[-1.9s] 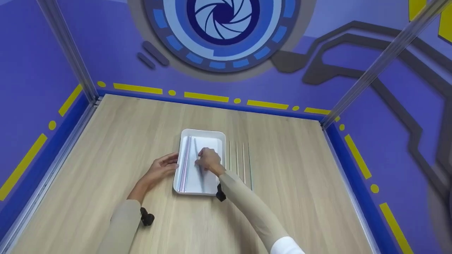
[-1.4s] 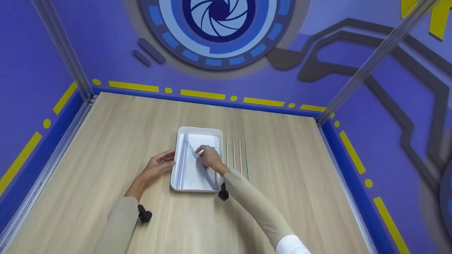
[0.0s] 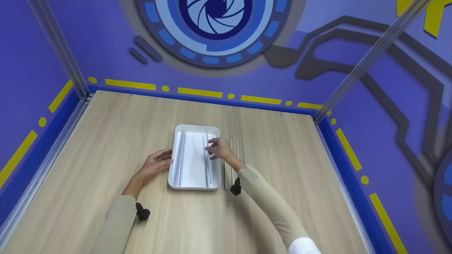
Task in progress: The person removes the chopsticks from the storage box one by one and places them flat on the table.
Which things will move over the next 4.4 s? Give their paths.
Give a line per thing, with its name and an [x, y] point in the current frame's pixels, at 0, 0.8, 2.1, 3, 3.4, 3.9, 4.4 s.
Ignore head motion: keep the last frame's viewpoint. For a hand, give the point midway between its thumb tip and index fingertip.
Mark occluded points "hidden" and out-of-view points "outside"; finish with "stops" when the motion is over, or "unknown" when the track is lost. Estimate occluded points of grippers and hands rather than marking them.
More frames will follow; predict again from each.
light blue chopstick: [209, 155] [236, 154] [251, 165] stops
right hand: [209, 148] [237, 148] [252, 160] [253, 156] [243, 153] [224, 150] [197, 151]

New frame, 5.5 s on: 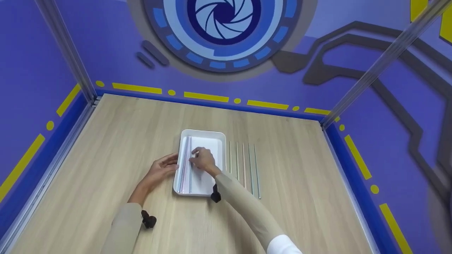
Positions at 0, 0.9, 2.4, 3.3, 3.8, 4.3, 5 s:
light blue chopstick: [190, 165] [204, 166] [223, 162] [246, 163] [259, 167] [265, 173] [263, 171]
right hand: [194, 160] [203, 161] [224, 152] [247, 154] [261, 157] [267, 162] [264, 162]

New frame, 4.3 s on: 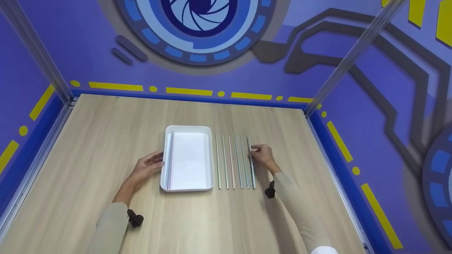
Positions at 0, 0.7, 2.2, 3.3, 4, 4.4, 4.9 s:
pink chopstick: [171, 162] [171, 162] [171, 162] [185, 158] [194, 159] [202, 149] [224, 145]
right hand: [253, 152] [251, 153] [196, 141] [185, 154] [191, 148] [202, 141] [225, 137]

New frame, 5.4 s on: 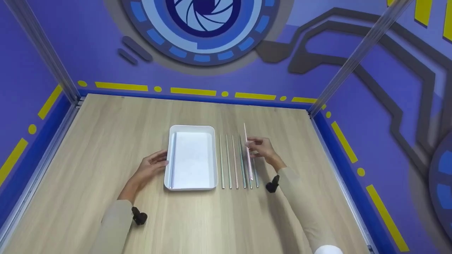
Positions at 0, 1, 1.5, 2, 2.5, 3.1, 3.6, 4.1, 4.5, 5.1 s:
pink chopstick: [249, 151] [260, 162] stops
purple chopstick: [174, 160] [174, 160] [174, 160] [174, 160] [174, 160] [174, 160] [174, 160] [187, 159] [193, 160] [199, 153]
right hand: [249, 144] [260, 155] [260, 155] [256, 149] [230, 140] [189, 151] [179, 155] [187, 155] [191, 155] [198, 147]

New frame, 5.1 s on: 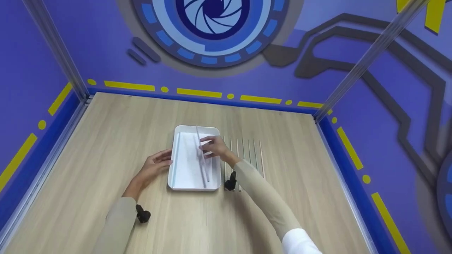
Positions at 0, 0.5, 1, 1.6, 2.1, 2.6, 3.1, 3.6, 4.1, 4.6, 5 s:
purple chopstick: [203, 154] [217, 152] [240, 151] [257, 151] [264, 160] [270, 165] stops
right hand: [202, 148] [219, 145] [243, 145] [260, 146] [267, 150] [271, 157] [271, 158] [271, 158] [253, 146] [214, 145] [189, 155]

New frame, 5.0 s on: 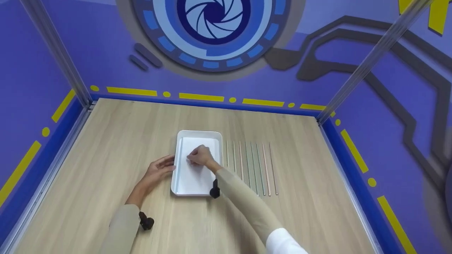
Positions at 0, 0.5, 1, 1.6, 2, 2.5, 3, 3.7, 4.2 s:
light blue chopstick: [179, 164] [179, 164] [192, 163] [199, 159] [200, 157] [204, 159] [211, 157] [228, 155] [250, 154]
right hand: [192, 160] [184, 164] [194, 163] [199, 159] [201, 159] [204, 160] [210, 157] [227, 153] [251, 152]

